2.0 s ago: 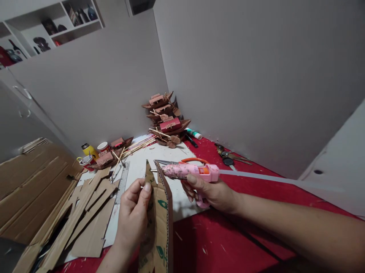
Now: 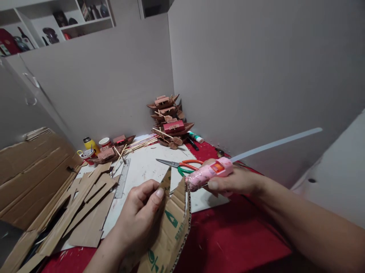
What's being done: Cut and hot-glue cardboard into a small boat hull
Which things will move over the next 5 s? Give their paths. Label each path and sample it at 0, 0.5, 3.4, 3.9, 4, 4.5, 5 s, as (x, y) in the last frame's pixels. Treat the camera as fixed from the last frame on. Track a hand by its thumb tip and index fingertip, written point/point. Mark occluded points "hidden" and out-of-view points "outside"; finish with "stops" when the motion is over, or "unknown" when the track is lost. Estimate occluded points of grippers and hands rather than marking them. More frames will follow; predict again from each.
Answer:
pink hot glue gun: (211, 172) (218, 176) (184, 169) (188, 167) (187, 168) (199, 168) (199, 168)
cardboard boat hull: (168, 231) (174, 243) (139, 211) (150, 215) (156, 216) (188, 229) (195, 233)
left hand: (164, 189)/(158, 207) (172, 197)/(162, 217) (135, 167)/(134, 168) (142, 173)/(141, 173) (145, 176)/(145, 175) (167, 192)/(167, 185) (169, 192)/(166, 187)
right hand: (206, 187)/(188, 189) (215, 196)/(190, 194) (185, 175)/(186, 172) (191, 174)/(193, 164) (186, 170)/(184, 160) (181, 187)/(183, 192) (183, 188)/(185, 194)

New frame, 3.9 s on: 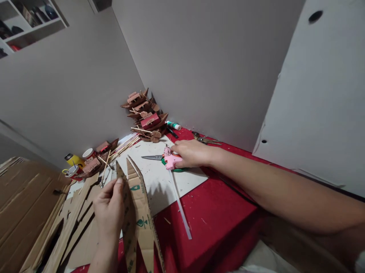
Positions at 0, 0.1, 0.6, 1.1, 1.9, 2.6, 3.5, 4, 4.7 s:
pink hot glue gun: (171, 159) (169, 161) (180, 158) stops
cardboard boat hull: (139, 218) (144, 217) (171, 220) (179, 222) (180, 222) (181, 225) (182, 231) (183, 230) (180, 224)
left hand: (122, 180)/(123, 179) (126, 182)/(128, 180) (149, 191)/(148, 185) (151, 191)/(149, 186) (152, 189)/(148, 182) (154, 188)/(151, 182) (155, 187)/(155, 188) (153, 185)/(150, 183) (151, 181)/(148, 183)
right hand: (172, 166)/(173, 155) (165, 164)/(163, 154) (161, 182)/(163, 186) (163, 183)/(165, 187) (162, 182)/(167, 183) (164, 180)/(169, 183) (163, 183)/(170, 184) (162, 182)/(170, 184) (162, 180)/(167, 183)

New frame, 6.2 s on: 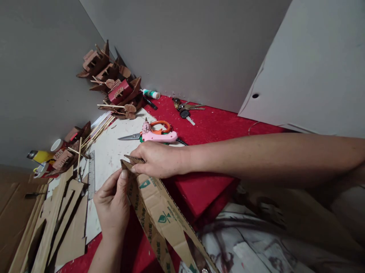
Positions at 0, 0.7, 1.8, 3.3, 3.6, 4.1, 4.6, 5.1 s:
cardboard boat hull: (159, 215) (156, 216) (151, 212) (150, 218) (151, 220) (146, 214) (143, 213) (141, 210)
left hand: (126, 173)/(125, 168) (122, 176)/(122, 170) (113, 169)/(123, 163) (122, 169)/(136, 170) (123, 170)/(136, 171) (117, 170)/(136, 160) unknown
right hand: (135, 169)/(142, 171) (128, 168)/(125, 167) (124, 160)/(131, 163) (126, 164)/(132, 168) (126, 165)/(131, 169) (121, 162)/(125, 163) (122, 163)/(123, 165) (119, 171)/(117, 162)

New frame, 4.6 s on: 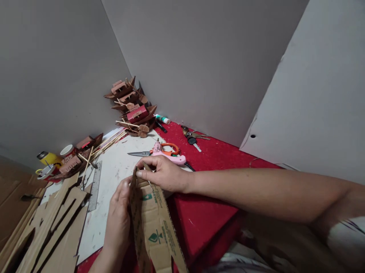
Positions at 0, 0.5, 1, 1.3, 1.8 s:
pink hot glue gun: (165, 155) (165, 155) (156, 160) (158, 157) (169, 153)
cardboard boat hull: (152, 227) (149, 225) (130, 219) (121, 216) (116, 240)
right hand: (138, 174)/(138, 176) (134, 181)/(131, 172) (156, 166)/(159, 157) (162, 163)/(162, 154) (158, 161)/(162, 170)

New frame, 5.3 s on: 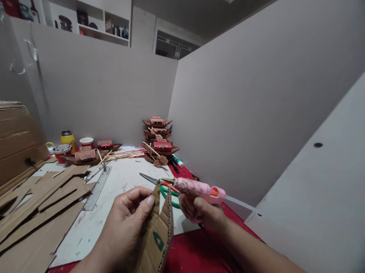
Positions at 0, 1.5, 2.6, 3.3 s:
cardboard boat hull: (156, 239) (158, 231) (155, 242) (155, 242)
right hand: (188, 200)/(178, 202) (191, 204)/(175, 195) (188, 206)/(166, 190) (189, 202)/(179, 206)

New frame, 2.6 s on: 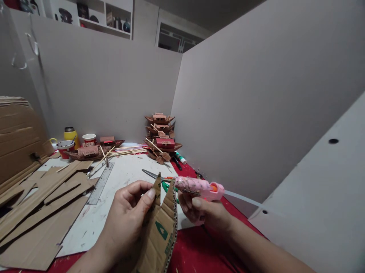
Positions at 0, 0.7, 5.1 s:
cardboard boat hull: (158, 237) (159, 237) (151, 229)
left hand: (162, 191)/(161, 194) (163, 190)/(162, 195) (267, 268)/(273, 244)
right hand: (192, 202)/(169, 186) (192, 198)/(182, 202) unknown

